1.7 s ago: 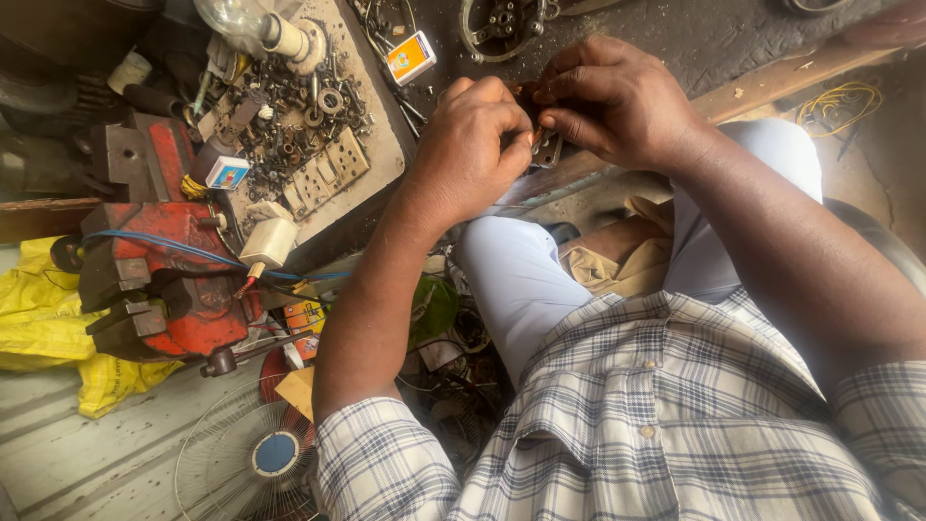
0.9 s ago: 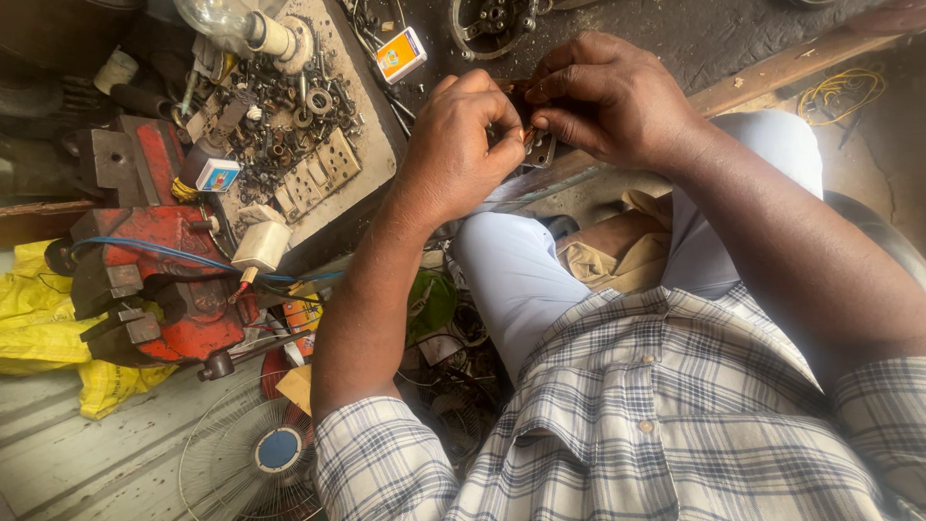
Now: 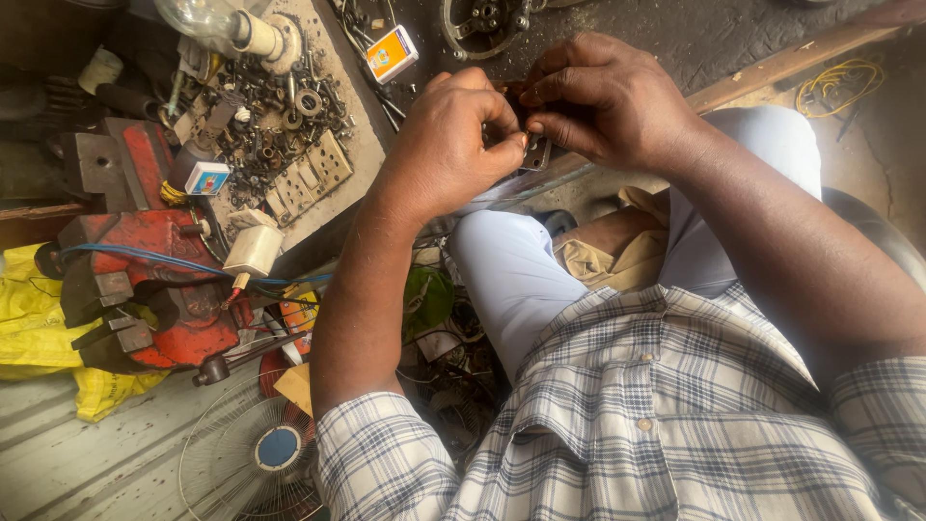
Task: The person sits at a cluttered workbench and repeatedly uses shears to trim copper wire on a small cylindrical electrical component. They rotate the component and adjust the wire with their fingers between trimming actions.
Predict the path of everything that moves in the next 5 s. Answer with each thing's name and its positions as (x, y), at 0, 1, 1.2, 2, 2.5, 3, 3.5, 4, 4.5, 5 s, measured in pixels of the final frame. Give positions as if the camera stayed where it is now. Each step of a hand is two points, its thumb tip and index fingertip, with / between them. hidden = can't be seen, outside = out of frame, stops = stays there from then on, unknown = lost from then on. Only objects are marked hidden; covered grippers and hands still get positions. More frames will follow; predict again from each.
small motor stator with copper windings: (524, 126) (520, 128) (521, 128) (521, 127) (520, 130) (516, 127) (517, 125) (518, 123) (503, 123) (511, 127)
left hand: (517, 141)/(504, 136) (510, 144)/(497, 141) (507, 147)/(498, 142) (505, 139)/(496, 140) (505, 128)/(497, 129) (501, 128)/(497, 127) (507, 134)/(494, 135) (508, 127)/(497, 128) (508, 149)/(485, 104) (559, 162)/(473, 75)
right hand: (532, 127)/(527, 97) (529, 132)/(523, 99) (530, 131)/(524, 98) (528, 129)/(522, 95) (530, 125)/(527, 102) (528, 121)/(531, 93) (528, 126)/(537, 102) (527, 125)/(538, 99) (530, 121)/(536, 94) (541, 111)/(549, 94)

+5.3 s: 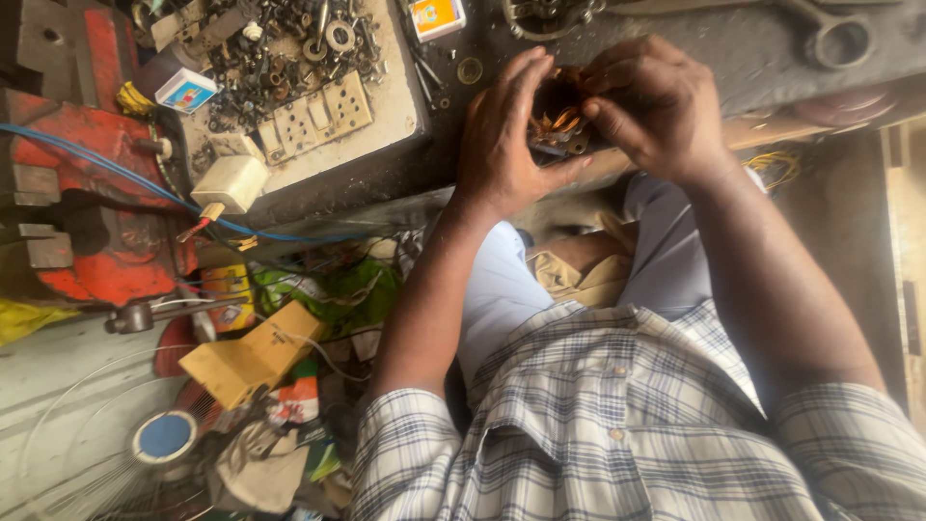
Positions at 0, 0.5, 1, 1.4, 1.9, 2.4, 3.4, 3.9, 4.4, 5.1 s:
small motor stator with copper windings: (560, 114) (568, 91) (570, 80) (572, 86) (569, 95) (570, 97) (566, 92) (586, 80) (571, 86) (576, 83)
large metal shears: (789, 7) (789, 7) (789, 7) (789, 7) (789, 7) (789, 7) (789, 7) (789, 7) (789, 7) outside
left hand: (586, 159)/(540, 55) (591, 140)/(545, 23) (602, 129)/(538, 10) (589, 134)/(543, 20) (593, 138)/(562, 93) (594, 130)/(562, 93) (618, 132)/(524, 10) (621, 137)/(534, 28) (591, 129)/(549, 41) (594, 142)/(557, 45)
right hand: (588, 107)/(604, 92) (630, 73)/(631, 54) (623, 76)/(628, 68) (618, 83)/(623, 60) (596, 97)/(601, 81) (594, 96)/(599, 80) (567, 91)/(550, 48) (590, 92)/(586, 37) (690, 70)/(690, 43) (841, 13)/outside

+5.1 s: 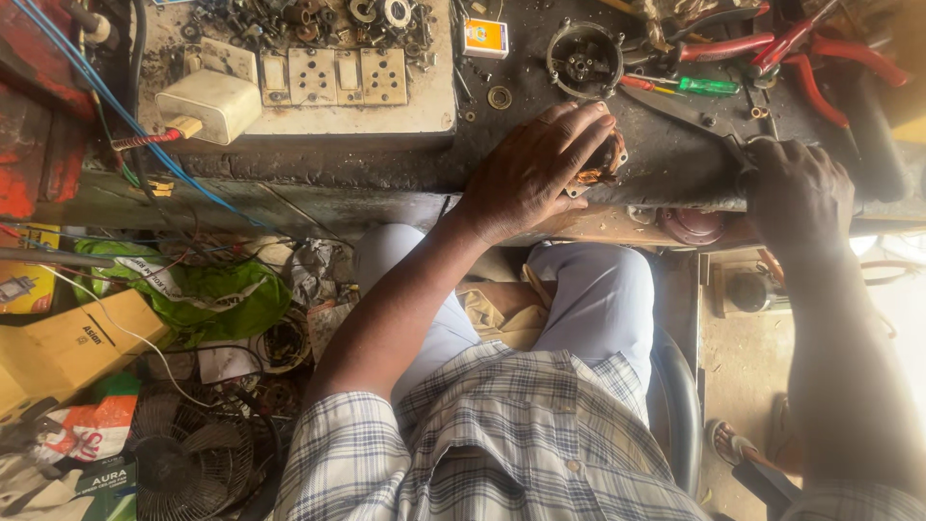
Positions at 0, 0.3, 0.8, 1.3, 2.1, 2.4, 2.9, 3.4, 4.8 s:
large metal shears: (716, 127) (726, 135) (702, 268) (622, 295) (613, 288) (617, 273) (621, 270) (617, 283) (695, 289)
left hand: (584, 206)/(611, 118) (587, 206)/(613, 120) (588, 206)/(606, 129) (588, 190)/(609, 133) (586, 177)/(605, 148) (592, 188)/(608, 155) (586, 182)/(608, 164) (582, 174)/(606, 154) (589, 206)/(601, 147)
right hand: (746, 174)/(755, 159) (773, 186)/(777, 182) (713, 353)/(681, 326) (673, 362)/(641, 364) (661, 350)/(631, 355) (671, 333)/(640, 338) (681, 315)/(646, 326) (660, 338)/(633, 342) (691, 355)/(694, 344)

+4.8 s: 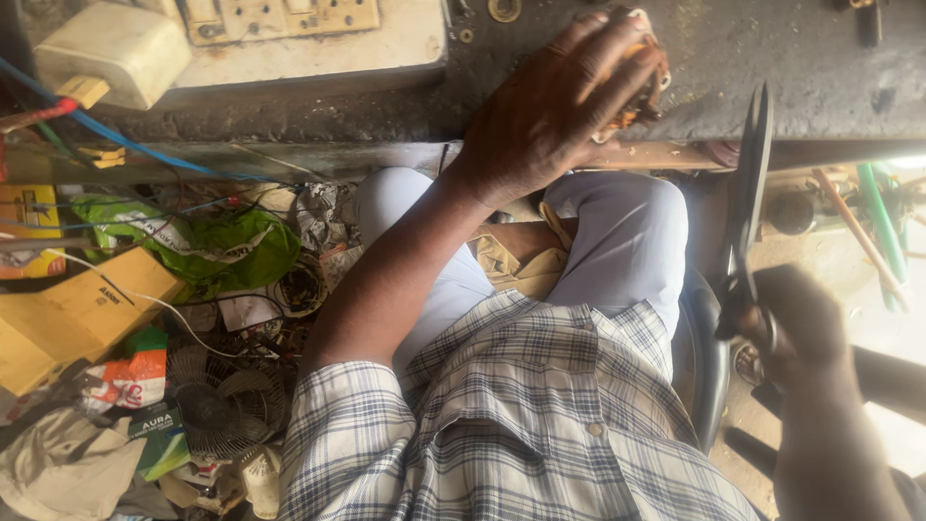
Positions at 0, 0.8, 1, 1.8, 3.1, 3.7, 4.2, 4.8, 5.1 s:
small motor stator with copper windings: (637, 84) (616, 84) (609, 91) (614, 97) (613, 92) stops
large metal shears: (744, 232) (788, 37) (778, 36) stops
left hand: (619, 135)/(638, 61) (621, 145)/(601, 77) (616, 134)/(604, 86) (604, 106)/(597, 93) (598, 88)/(610, 82) (579, 119)/(602, 91) (583, 112)/(601, 80) (585, 94)/(601, 65) (615, 151)/(628, 11)
right hand: (730, 307)/(735, 292) (821, 121)/(852, 76) (732, 128)/(765, 64) (619, 118)/(617, 54) (639, 110)/(629, 97) (634, 134)/(642, 95) (636, 122)/(641, 112) (631, 116)/(627, 90) (632, 115)/(633, 100)

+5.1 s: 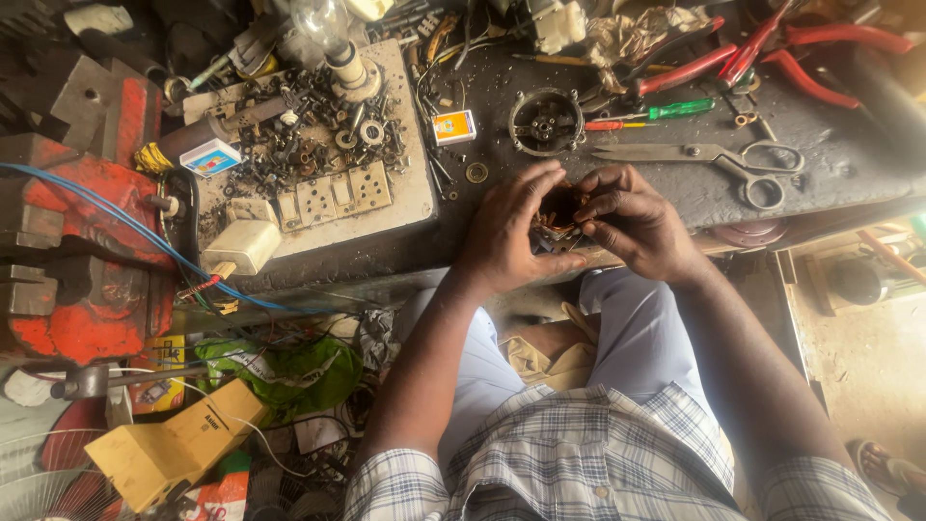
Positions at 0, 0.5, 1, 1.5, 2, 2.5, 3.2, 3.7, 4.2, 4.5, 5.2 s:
small motor stator with copper windings: (560, 217) (566, 221) (600, 274) (595, 260) (579, 223) (587, 219) (590, 221) (574, 224) (576, 220) (574, 216) (564, 214)
left hand: (579, 259)/(554, 169) (592, 268)/(538, 165) (611, 308)/(594, 233) (609, 297)/(579, 223) (596, 259)/(565, 173) (600, 260)/(567, 174) (596, 260)/(572, 177) (590, 256)/(562, 178) (593, 257)/(564, 171) (591, 254)/(565, 173) (588, 241)/(547, 160)
right hand: (586, 230)/(583, 221) (587, 242)/(581, 205) (624, 312)/(596, 249) (619, 298)/(614, 231) (594, 244)/(598, 198) (610, 236)/(625, 198) (616, 234)/(623, 202) (597, 246)/(595, 208) (588, 236)/(602, 198) (586, 231)/(605, 197) (580, 215)/(589, 181)

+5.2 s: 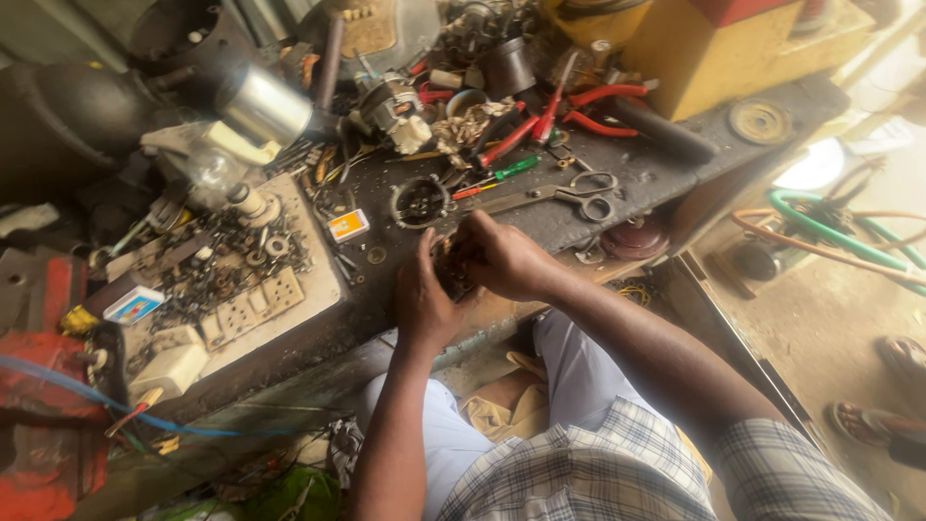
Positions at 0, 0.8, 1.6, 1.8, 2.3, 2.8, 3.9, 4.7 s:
small motor stator with copper windings: (454, 266) (461, 259) (464, 260) (466, 260) (468, 260) (467, 262) (517, 313) (548, 306)
left hand: (484, 284)/(427, 228) (485, 279)/(438, 228) (487, 279)/(442, 228) (485, 283)/(444, 229) (490, 284)/(445, 229) (492, 294)/(444, 235) (530, 344)/(507, 293) (553, 342)/(535, 284)
right hand: (465, 263)/(462, 235) (463, 255)/(468, 226) (471, 263)/(475, 234) (477, 266)/(479, 237) (487, 262)/(485, 232) (476, 271)/(479, 232) (523, 337)/(520, 296) (558, 334)/(558, 288)

